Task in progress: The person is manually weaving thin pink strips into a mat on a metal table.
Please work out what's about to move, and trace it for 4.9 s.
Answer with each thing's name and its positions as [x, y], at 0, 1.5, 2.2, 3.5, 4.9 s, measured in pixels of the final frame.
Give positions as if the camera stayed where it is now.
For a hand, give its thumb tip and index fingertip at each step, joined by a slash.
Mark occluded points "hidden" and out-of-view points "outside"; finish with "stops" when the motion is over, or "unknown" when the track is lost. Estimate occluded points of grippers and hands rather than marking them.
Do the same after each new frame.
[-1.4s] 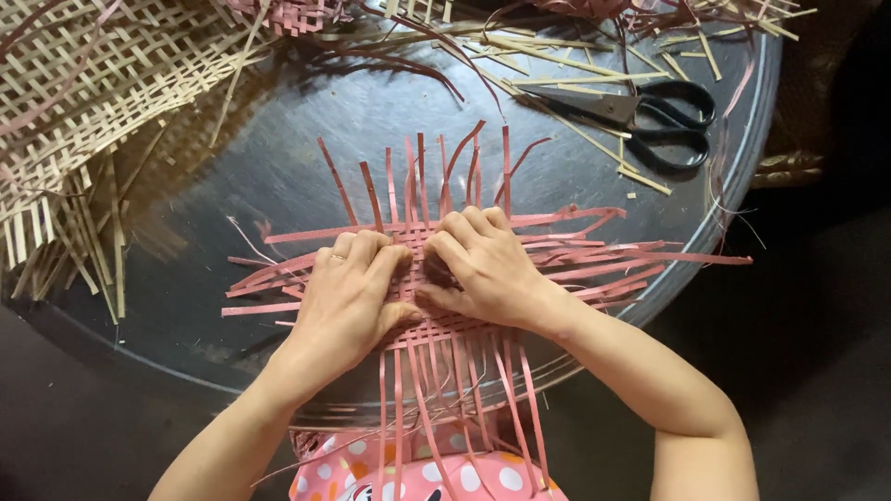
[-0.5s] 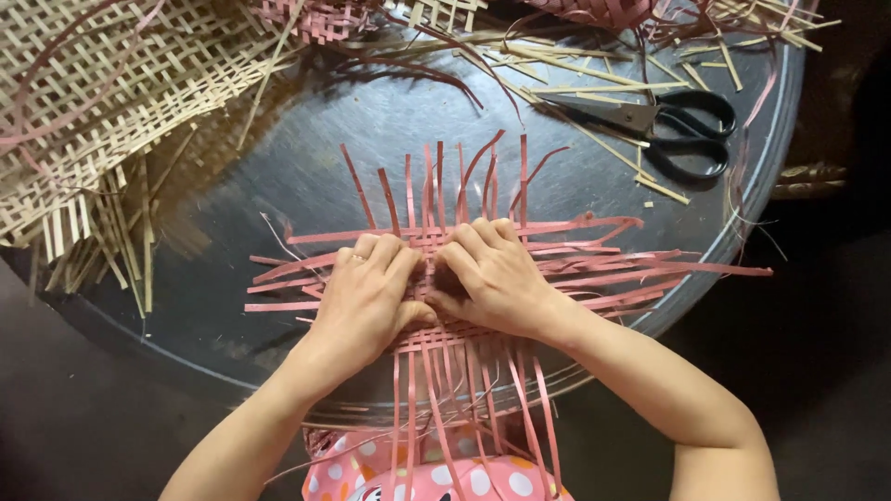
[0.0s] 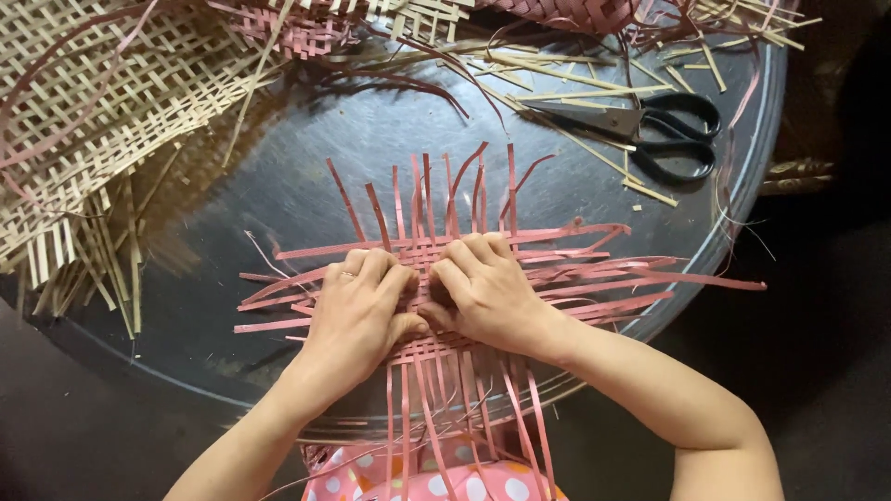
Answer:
left hand: [429, 329]/[413, 287] [425, 333]/[410, 272] [427, 335]/[412, 266] [428, 336]/[411, 256] [426, 338]/[428, 273]
right hand: [424, 298]/[440, 279] [427, 303]/[437, 269] [427, 302]/[440, 263] [423, 303]/[438, 255] [459, 314]/[486, 261]

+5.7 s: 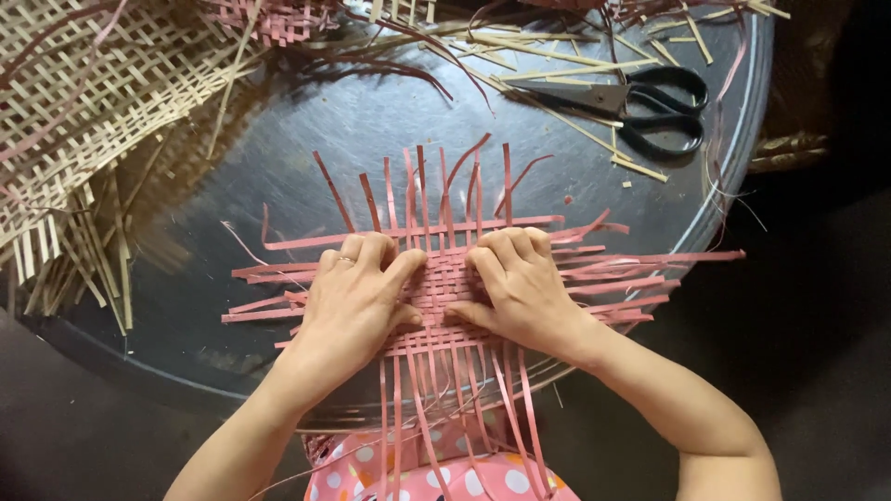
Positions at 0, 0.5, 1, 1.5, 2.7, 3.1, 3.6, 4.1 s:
pink woven strip mat: [447, 289] [447, 291] [446, 291] [446, 288] [442, 286] [442, 288] [441, 283] [421, 262]
left hand: [420, 320]/[421, 264] [420, 322]/[421, 267] [419, 321]/[419, 259] [427, 325]/[414, 229] [430, 322]/[416, 233] [430, 320]/[422, 240] [417, 337]/[412, 262] [365, 396]/[376, 331]
right hand: [453, 308]/[471, 265] [451, 304]/[465, 257] [445, 303]/[460, 261] [430, 279]/[433, 222] [430, 274]/[432, 233] [427, 270]/[435, 238] [521, 321]/[527, 279] [519, 322]/[490, 288]

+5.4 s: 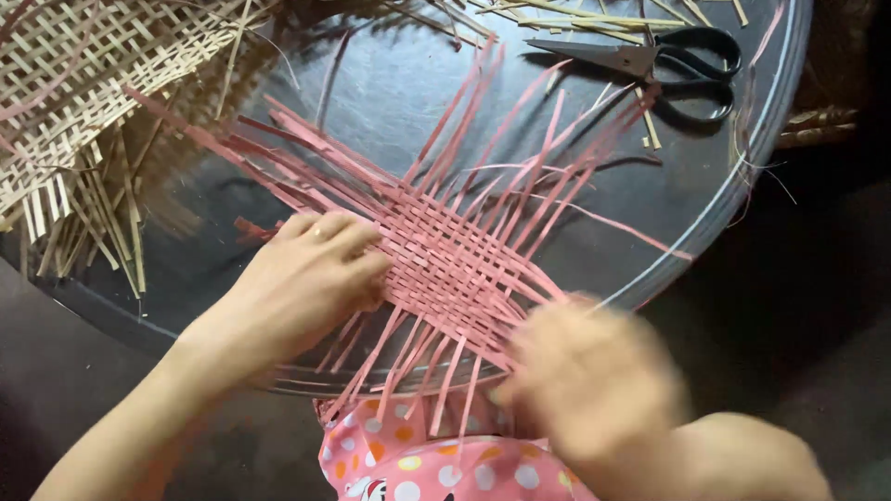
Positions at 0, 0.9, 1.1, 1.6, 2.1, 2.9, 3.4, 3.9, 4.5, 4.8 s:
pink woven strip mat: [445, 267] [483, 249] [477, 250] [482, 256] [477, 253] [480, 252] [489, 269] stops
left hand: [367, 304]/[367, 286] [427, 283]/[423, 268] [428, 294]/[428, 268] [413, 304]/[429, 270] [409, 300]/[421, 271] [438, 297]/[445, 267] [468, 307]/[465, 281] [471, 300]/[478, 276] [459, 310]/[477, 273] [460, 308]/[472, 273]
right hand: [551, 342]/[561, 291] [503, 282]/[503, 277] [495, 292]/[492, 279] [457, 313]/[470, 280] [456, 316]/[469, 277] [465, 295]/[491, 266] [506, 319]/[518, 311] [495, 301]/[514, 275] [479, 321]/[504, 278] [481, 317]/[506, 277]

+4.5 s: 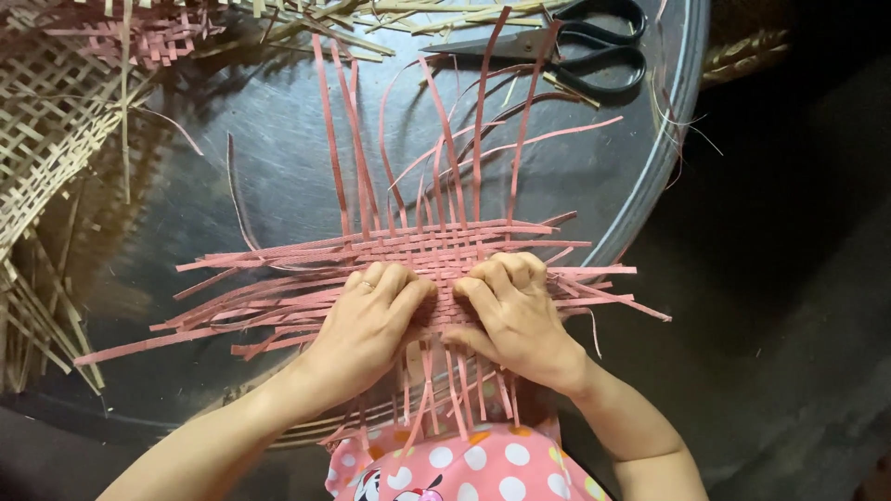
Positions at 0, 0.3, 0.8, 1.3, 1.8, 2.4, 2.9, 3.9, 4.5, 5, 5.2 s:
left hand: [422, 329]/[430, 291] [424, 327]/[427, 291] [426, 325]/[433, 300] [417, 318]/[430, 297] [393, 323]/[403, 294] [404, 325]/[409, 290] [401, 330]/[406, 283] [403, 333]/[401, 282] [405, 323]/[414, 287] [388, 304]/[403, 286] [394, 318]/[401, 280]
right hand: [442, 337]/[457, 290] [444, 332]/[459, 289] [456, 315]/[448, 297] [450, 311]/[456, 299] [437, 324]/[439, 288] [433, 330]/[436, 289] [429, 331]/[433, 279] [423, 329]/[443, 276] stops

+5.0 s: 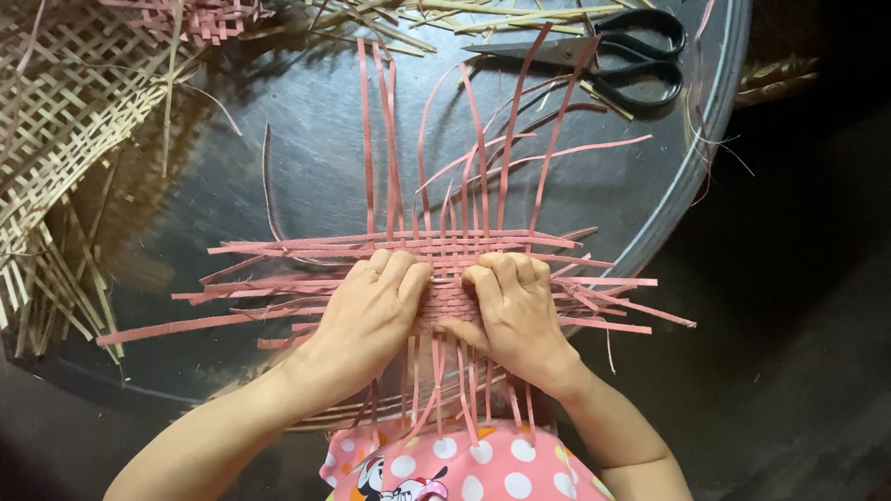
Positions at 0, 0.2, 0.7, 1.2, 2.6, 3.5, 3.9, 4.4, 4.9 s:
left hand: [411, 299]/[426, 282] [413, 313]/[424, 276] [427, 326]/[442, 273] [423, 332]/[442, 276] [423, 330]/[441, 270] [422, 338]/[425, 269] [425, 335]/[424, 263] [426, 340]/[428, 254] [420, 331]/[429, 262]
right hand: [441, 327]/[466, 281] [442, 327]/[467, 280] [443, 327]/[461, 271] [441, 326]/[464, 279] [439, 319]/[468, 273] [437, 321]/[466, 270] [439, 321]/[463, 265] [437, 320]/[458, 249] [437, 319]/[456, 255]

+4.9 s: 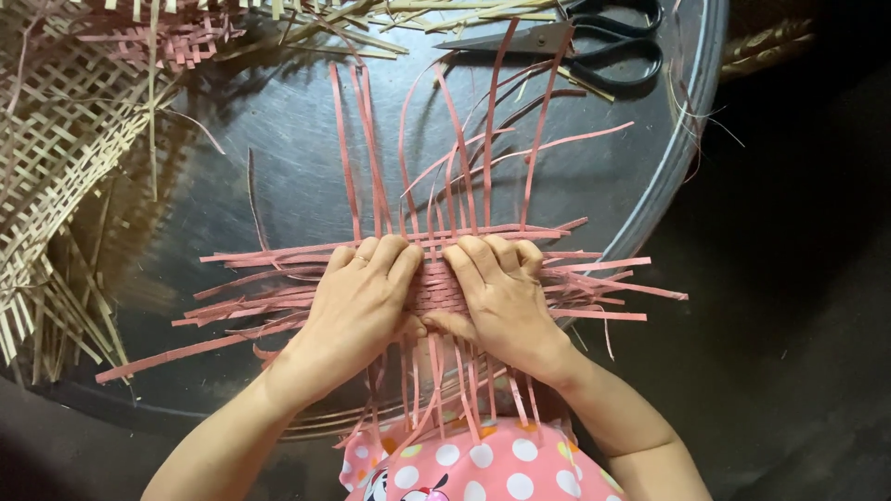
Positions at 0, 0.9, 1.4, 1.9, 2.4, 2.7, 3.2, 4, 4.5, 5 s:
pink woven strip mat: [443, 276] [444, 276] [444, 276] [442, 276] [443, 276] [443, 281] [443, 281] [449, 290] [433, 304] [447, 303]
left hand: [415, 331]/[418, 261] [420, 338]/[427, 244] [419, 336]/[427, 253] [423, 337]/[429, 257] [422, 340]/[427, 235] [423, 340]/[432, 250] [422, 337]/[417, 248] [422, 339]/[417, 252] [408, 408]/[409, 346] unknown
right hand: [431, 318]/[443, 252] [426, 310]/[445, 241] [426, 312]/[447, 249] [424, 312]/[444, 253] [423, 310]/[443, 238] [426, 313]/[448, 252] [426, 311]/[435, 252] [523, 337]/[541, 324] [496, 369]/[495, 348] [538, 369]/[530, 347]

